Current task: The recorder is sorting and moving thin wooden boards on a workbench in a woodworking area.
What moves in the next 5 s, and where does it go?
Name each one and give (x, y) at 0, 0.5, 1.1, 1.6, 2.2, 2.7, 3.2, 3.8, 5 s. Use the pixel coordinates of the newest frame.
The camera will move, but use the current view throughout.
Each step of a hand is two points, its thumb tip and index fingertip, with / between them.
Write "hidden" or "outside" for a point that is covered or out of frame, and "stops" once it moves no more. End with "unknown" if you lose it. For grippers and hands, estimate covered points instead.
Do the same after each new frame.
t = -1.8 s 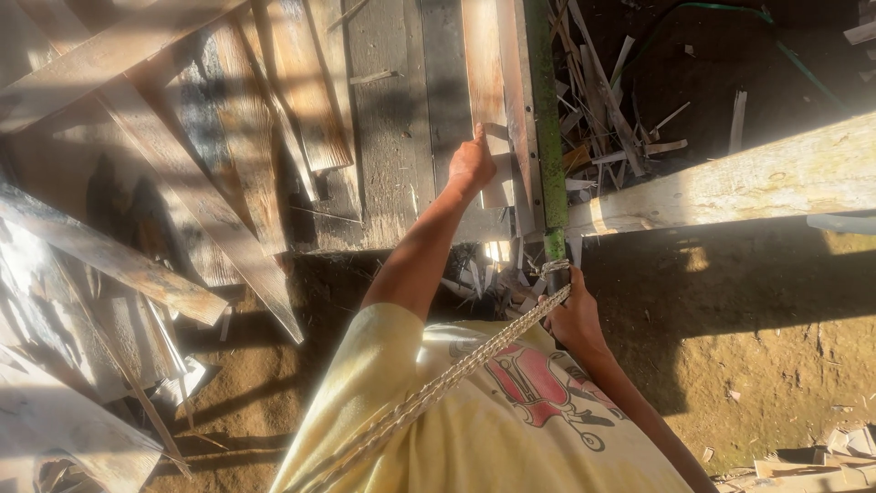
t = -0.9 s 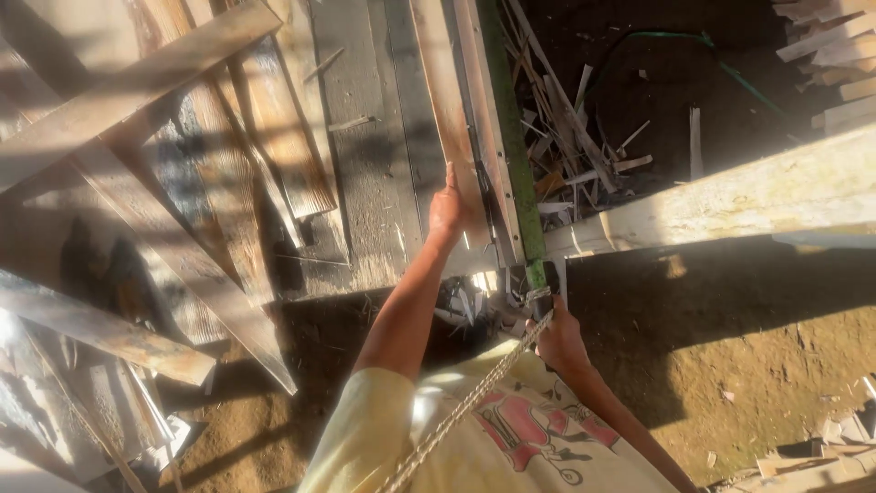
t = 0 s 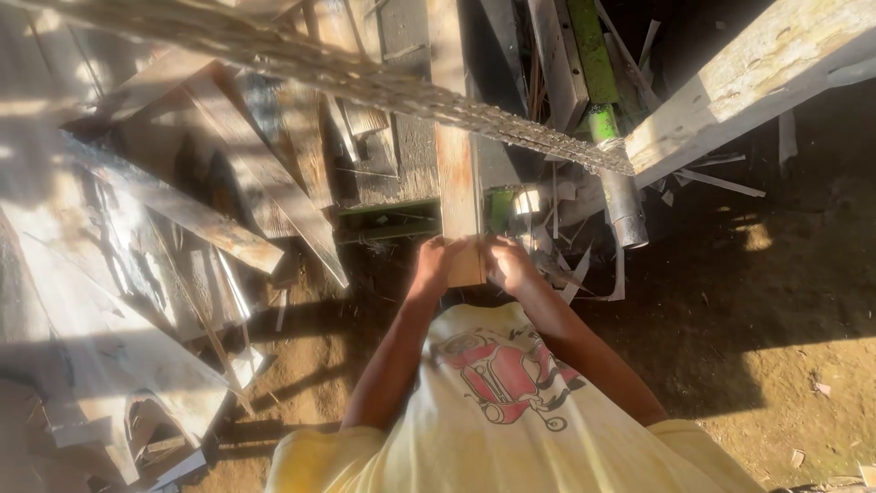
straight pale wooden slat: (453, 130) (410, 129) (341, 172) outside hidden hidden hidden hidden hidden
long wooden slat with pointed end: (253, 157) (253, 157) (253, 157) (253, 157) (227, 144) (242, 139) (231, 150) (177, 146) (246, 104)
short slat with dark bark patch: (178, 205) (178, 205) (178, 205) (178, 205) (178, 205) (178, 205) (145, 212) (173, 226) (99, 277)
broad tan wooden slat: (171, 71) (171, 71) (171, 71) (171, 71) (171, 71) (171, 71) (171, 71) (171, 71) (43, 67)
thin wood offcut strip: (480, 178) (548, 224) hidden hidden hidden hidden hidden hidden hidden
left hand: (465, 240)/(464, 244) (459, 225)/(452, 225) (435, 257)/(372, 243) outside (288, 255)/(272, 234) (295, 208)/(299, 199) (252, 224)/(212, 219) (237, 209)/(198, 219) (108, 131)/(118, 131)
right hand: (487, 241)/(484, 235) (552, 303)/(555, 295) (456, 303)/(444, 277) (374, 312)/(374, 293) (347, 272)/(353, 253) (367, 258)/(366, 235) (353, 242)/(357, 225) (352, 256)/(344, 240) (410, 293)/(414, 286)

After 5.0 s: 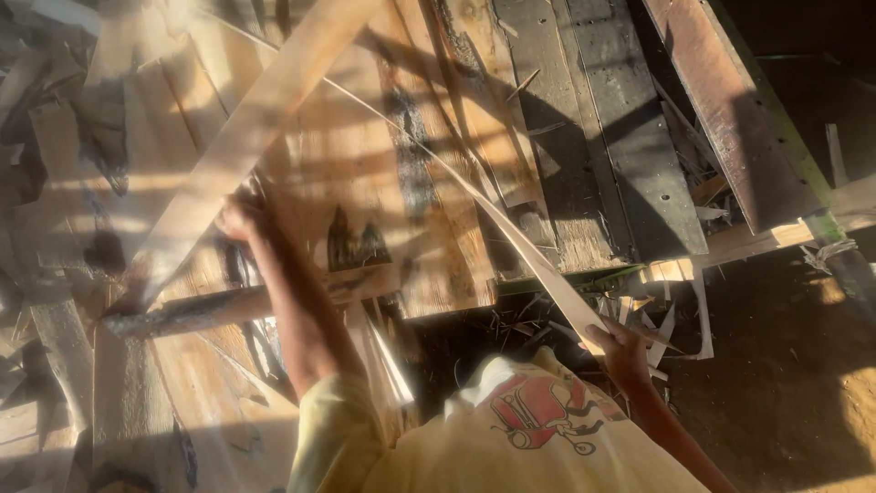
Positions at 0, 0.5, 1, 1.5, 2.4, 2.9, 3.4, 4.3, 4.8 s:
green cutter blade lever with handle: (753, 110) (753, 110) (753, 110) (746, 149) (716, 147) (773, 116) (783, 119) (810, 141) (803, 154)
long wooden slat with pointed end: (431, 153) (487, 162) (531, 234) (433, 233) (431, 221) (533, 144) (498, 227) (435, 225) (433, 228)
broad tan wooden slat: (253, 130) (128, 233) stops
left hand: (237, 195)/(245, 195) (514, 194)/(513, 187) (511, 225)/(510, 215) (508, 216)/(497, 218) (508, 207)/(477, 211) (502, 240)/(506, 244) (489, 257)/(496, 256) (415, 235)/(409, 235) (418, 234)/(414, 235)
right hand: (593, 327)/(587, 321) (627, 318)/(625, 307) (703, 296)/(705, 281) (775, 303)/(763, 273) (729, 321)/(728, 294) (758, 309)/(752, 292) (765, 309)/(764, 288) (758, 319)/(759, 297) (737, 326)/(746, 304)

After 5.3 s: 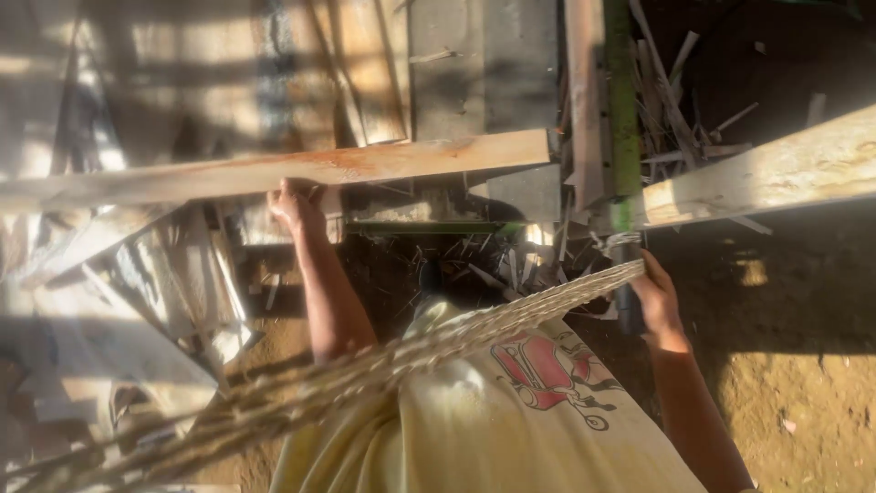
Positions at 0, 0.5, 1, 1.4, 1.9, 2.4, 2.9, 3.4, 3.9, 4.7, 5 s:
green cutter blade lever with handle: (620, 103) (491, 66) stops
long wooden slat with pointed end: (274, 173) (281, 215) outside hidden hidden hidden hidden hidden hidden hidden hidden
orange-grained slat with thin tail: (335, 68) (335, 68) (335, 68) (335, 68) (335, 68) (335, 68) (335, 68) (335, 68) outside (349, 77) (353, 73)
wide veneer sheet with black bark patch: (274, 89) (274, 89) (274, 89) (274, 89) (274, 89) (266, 89) (251, 56) (232, 42) (243, 60) stops
left hand: (282, 177)/(279, 171) (280, 225)/(283, 214) (93, 406)/(102, 370) (357, 205)/(343, 193) (377, 179)/(347, 152) (315, 178)/(310, 176) (220, 171)/(181, 158) (305, 113)/(289, 112) (314, 103)/(316, 105) (388, 166)/(393, 168) (376, 131)/(380, 127)
right hand: (628, 269)/(615, 255) (545, 227)/(558, 212) (228, 325)/(217, 292) (422, 266)/(428, 244) (487, 275)/(489, 260) (479, 263)/(479, 250) (471, 260)/(470, 250) (428, 258)/(432, 250) (428, 241)/(432, 235) (449, 202)/(437, 204) (456, 259)/(455, 253)

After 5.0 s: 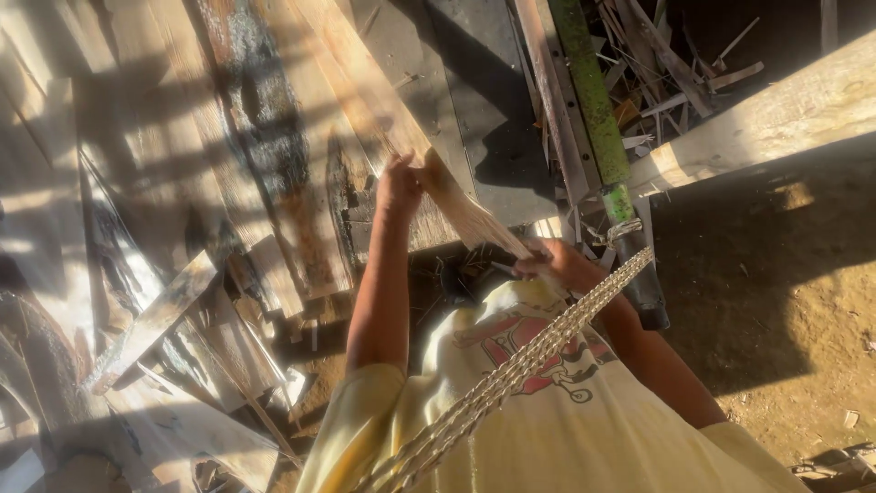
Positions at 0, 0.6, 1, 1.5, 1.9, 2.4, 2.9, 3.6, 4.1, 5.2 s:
green cutter blade lever with handle: (589, 96) (589, 96) (605, 112) (622, 112) (580, 112) (595, 84) (590, 76) (614, 85) (581, 108) (581, 108)
orange-grained slat with thin tail: (390, 116) (338, 149) (325, 227) (341, 212) (343, 210) (343, 121) (426, 154) (356, 167) (330, 195) (239, 244)
left hand: (410, 152)/(411, 146) (363, 163)/(361, 158) (422, 175)/(418, 174) (464, 152)/(461, 157) (470, 151)/(468, 161) (463, 200)/(462, 197) (450, 221)/(446, 216) (377, 241)/(332, 227) (324, 248)/(329, 244) (345, 220)/(331, 207)
right hand: (520, 265)/(516, 256) (636, 205)/(621, 198) (616, 294)/(618, 258) (657, 296)/(659, 238) (608, 277)/(615, 249) (619, 284)/(623, 252) (621, 275)/(622, 243) (631, 280)/(638, 255) (580, 347)/(592, 332) (476, 203)/(487, 186)

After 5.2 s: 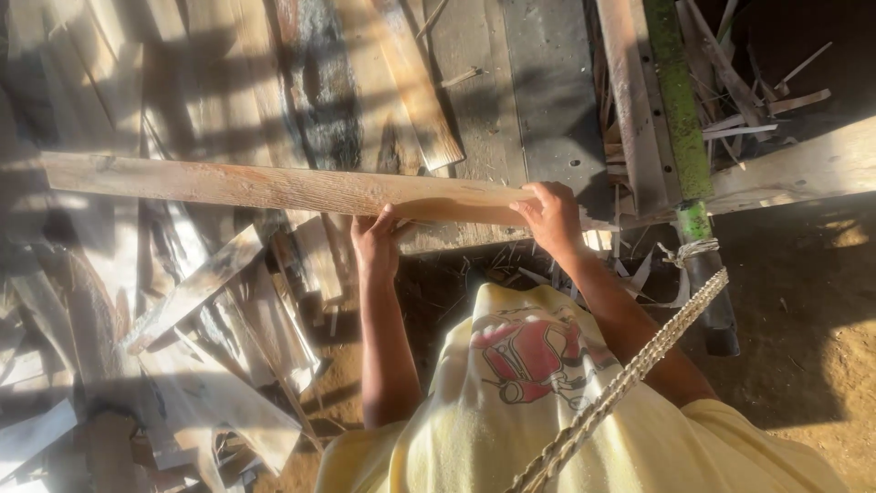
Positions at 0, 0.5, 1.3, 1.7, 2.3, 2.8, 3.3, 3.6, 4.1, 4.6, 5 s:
green cutter blade lever with handle: (673, 103) (678, 109) (614, 108) (644, 111) (658, 106) (658, 106) (658, 106) (672, 104) (652, 84) (648, 100) (644, 106)
orange-grained slat with thin tail: (308, 190) (374, 166) (397, 150) (373, 127) (489, 154) (514, 154) (565, 120) (572, 99) (572, 71) (575, 78) (573, 86)
left hand: (380, 206)/(367, 192) (450, 164)/(437, 160) (472, 145)/(461, 144) (463, 181)/(462, 177) (505, 234)/(509, 228) (385, 193)/(392, 203) (561, 227)/(557, 214) (558, 207)/(554, 168) (559, 159)/(552, 120) (568, 154)/(556, 122) (575, 147)/(553, 115)
right hand: (510, 204)/(522, 188) (715, 288)/(683, 256) (610, 295)/(627, 272) (656, 283)/(644, 265) (574, 287)/(579, 264) (577, 275)/(581, 261) (631, 261)/(624, 227) (659, 320)/(680, 248) (644, 286)/(671, 233) (655, 297)/(670, 238) (640, 284)/(664, 236)

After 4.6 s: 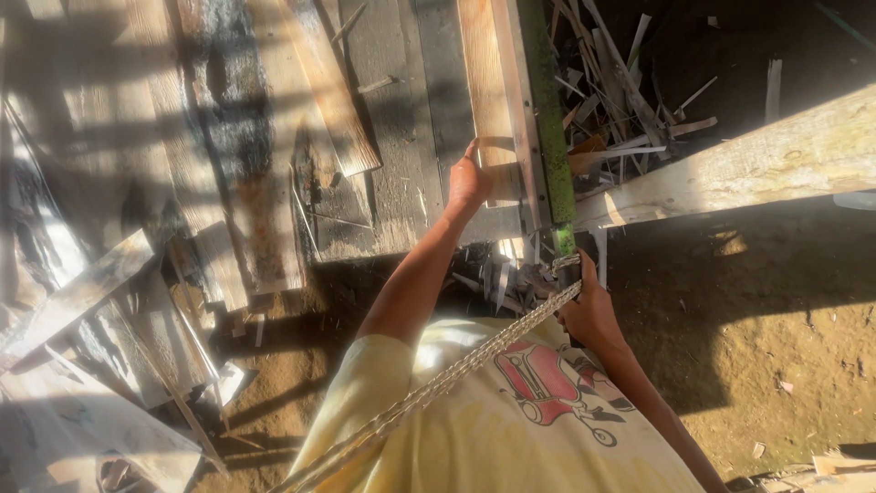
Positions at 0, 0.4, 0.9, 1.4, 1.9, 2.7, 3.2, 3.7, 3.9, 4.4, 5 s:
green cutter blade lever with handle: (545, 116) (541, 122) (542, 129) (540, 122) (538, 126) (527, 102) (519, 117) (559, 121) stops
orange-grained slat with thin tail: (489, 89) (487, 97) (485, 102) (480, 101) (479, 96) (467, 82) (414, 105) (395, 144) (313, 142) outside hidden
left hand: (486, 163)/(474, 132) (492, 156)/(471, 125) (484, 150)/(469, 114) (478, 152)/(461, 108) (485, 151)/(462, 109) (475, 167)/(448, 130) (411, 225)/(416, 219) (385, 255)/(391, 255) (351, 264)/(357, 262) (152, 434)/(150, 410) (303, 312)/(269, 290)
right hand: (564, 302)/(575, 246) (551, 290)/(571, 243) (554, 283)/(569, 234) (554, 286)/(573, 240) (552, 289)/(571, 240) (543, 289)/(551, 268) (586, 287)/(535, 270) (417, 307)/(415, 300) (421, 332)/(427, 329) (385, 343)/(385, 337) (419, 358)/(421, 342)

